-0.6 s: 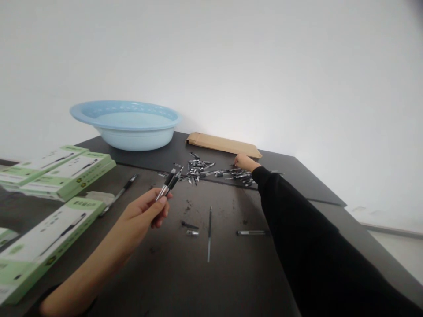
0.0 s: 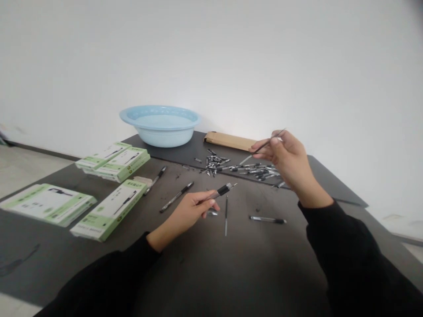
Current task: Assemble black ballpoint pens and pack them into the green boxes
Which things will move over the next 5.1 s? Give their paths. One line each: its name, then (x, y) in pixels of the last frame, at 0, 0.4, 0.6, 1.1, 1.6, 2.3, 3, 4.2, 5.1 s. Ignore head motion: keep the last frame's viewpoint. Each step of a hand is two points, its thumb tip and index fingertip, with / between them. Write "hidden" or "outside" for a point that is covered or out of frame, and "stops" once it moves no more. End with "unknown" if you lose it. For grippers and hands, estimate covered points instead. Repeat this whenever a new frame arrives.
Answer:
pair of black ballpoint pens: (221, 192) (227, 200) (228, 201) (229, 204) (229, 203) (174, 156) (159, 155) (166, 158) (192, 175)
thin pen ink refill: (262, 147) (266, 175) (266, 178) (266, 179) (252, 187) hidden hidden hidden hidden
left hand: (216, 203)/(220, 208) (223, 210)/(230, 205) (223, 211)/(230, 208) (225, 214)/(231, 215) (224, 214)/(232, 212) (178, 169)/(182, 163) (164, 168)/(167, 163) (167, 169)/(172, 165) (191, 187)/(195, 188)
right hand: (271, 137)/(270, 139) (278, 166)/(277, 167) (280, 169)/(279, 170) (278, 169)/(278, 170) (263, 180)/(261, 177) (268, 178)/(259, 176) (221, 174)/(215, 175) (207, 176)/(207, 178) (232, 210)/(229, 206)

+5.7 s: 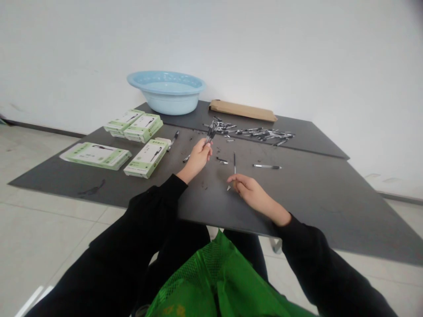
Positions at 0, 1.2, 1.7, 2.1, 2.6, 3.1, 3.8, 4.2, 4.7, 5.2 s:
pair of black ballpoint pens: (210, 136) (238, 155) (239, 160) (239, 160) (240, 160) (239, 159) (240, 161) stops
small silver pen tip: (229, 188) (258, 149) (258, 149) (255, 151) (250, 154) (250, 154) (251, 156) stops
left hand: (209, 145)/(213, 146) (238, 163)/(236, 166) (238, 166)/(237, 169) (238, 166)/(238, 169) (237, 166)/(238, 168) (236, 166)/(237, 170) (237, 167)/(237, 171) (237, 168)/(239, 170) stops
right hand: (237, 183)/(228, 184) (258, 146)/(259, 150) (259, 149)/(261, 154) (257, 150)/(258, 153) (252, 153)/(252, 157) (251, 154)/(250, 157) (251, 156)/(250, 160) stops

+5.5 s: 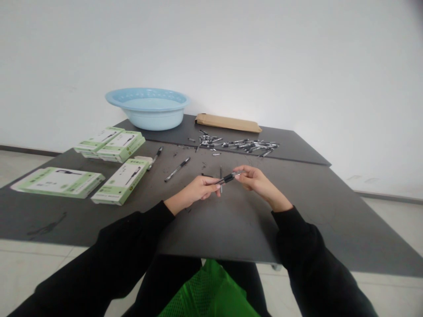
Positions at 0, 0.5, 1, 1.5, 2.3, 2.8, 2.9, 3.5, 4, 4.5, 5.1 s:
pair of black ballpoint pens: (225, 180) (225, 180) (225, 181) (224, 181) (226, 184) (226, 182) (225, 181) (226, 180) (223, 181) (222, 180) (232, 169)
left hand: (222, 187)/(225, 185) (222, 187)/(226, 185) (221, 188)/(225, 186) (220, 187)/(225, 186) (222, 190)/(226, 190) (222, 189)/(223, 194) (221, 188)/(223, 192) (221, 187)/(226, 186) (219, 179)/(221, 190) (218, 181)/(219, 186) (231, 176)/(228, 178)
right hand: (234, 177)/(233, 175) (235, 177)/(236, 179) (235, 177)/(236, 179) (234, 176)/(236, 180) (249, 171)/(246, 162) (246, 169)/(245, 166) (244, 170)/(245, 167) (241, 173)/(240, 171) (234, 177)/(234, 177) (233, 174)/(232, 177) (243, 162)/(244, 170)

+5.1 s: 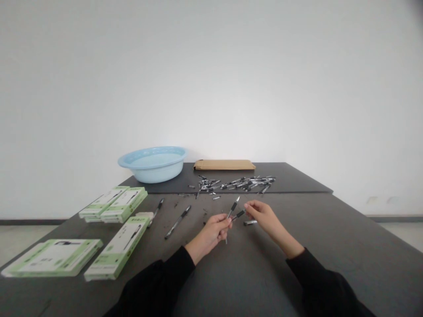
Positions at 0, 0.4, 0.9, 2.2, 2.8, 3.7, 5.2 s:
pair of black ballpoint pens: (234, 213) (234, 213) (234, 214) (234, 213) (234, 214) (189, 181) (181, 180)
small silver pen tip: (246, 209) (246, 211) (246, 210) (246, 210) (246, 209) (195, 173) hidden
left hand: (234, 221)/(232, 224) (233, 221)/(232, 223) (233, 221)/(233, 222) (234, 223)/(234, 220) (235, 224)/(238, 222) (190, 190)/(192, 188) (181, 187)/(185, 186)
right hand: (243, 204)/(246, 212) (243, 207)/(245, 214) (243, 208)/(249, 216) (246, 209)/(248, 213) (245, 210)/(247, 213) (224, 196)/(219, 196) unknown

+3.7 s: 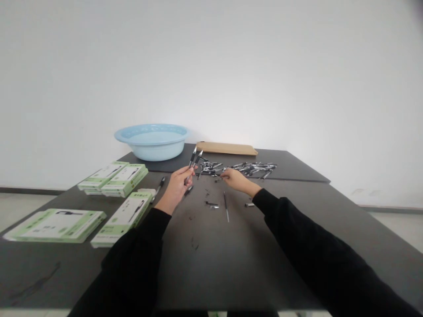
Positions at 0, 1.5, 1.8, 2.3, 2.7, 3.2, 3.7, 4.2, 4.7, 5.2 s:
pair of black ballpoint pens: (194, 161) (185, 159) (190, 162) (203, 170) (220, 183) (227, 190) (231, 200) (230, 199) (232, 201) (233, 202)
black pen cap clip piece: hidden hidden hidden (235, 175) (239, 195) (233, 200) (232, 212) stops
left hand: (195, 170)/(197, 169) (185, 167)/(189, 166) (190, 171)/(192, 171) (204, 177)/(205, 179) (226, 191)/(222, 196) (230, 197)/(225, 205) (232, 208)/(225, 217) (231, 207)/(225, 216) (233, 210)/(226, 218) (231, 211)/(225, 218)

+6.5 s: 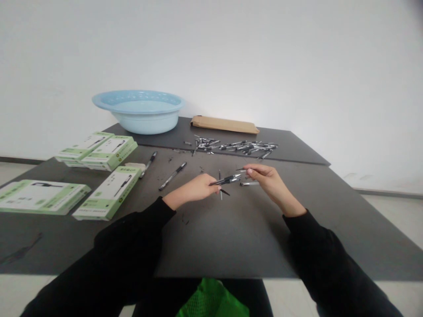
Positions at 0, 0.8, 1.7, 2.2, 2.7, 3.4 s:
pair of black ballpoint pens: (225, 180) (226, 182) (225, 183) (231, 178) (214, 179) (170, 178)
black pen cap clip piece: (225, 192) (225, 193) (222, 194) (234, 191) hidden hidden
clear and black pen cap: (243, 169) (241, 176) (236, 181) (242, 169) (225, 168) (179, 169)
left hand: (222, 189)/(213, 195) (223, 190)/(217, 197) (219, 189)/(214, 197) (229, 189)/(226, 196) (186, 180)/(183, 192) (157, 181)/(161, 184)
right hand: (247, 171)/(243, 168) (245, 175)/(241, 175) (241, 180)/(238, 179) (239, 171)/(234, 171) (224, 158)/(225, 163) (182, 166)/(182, 164)

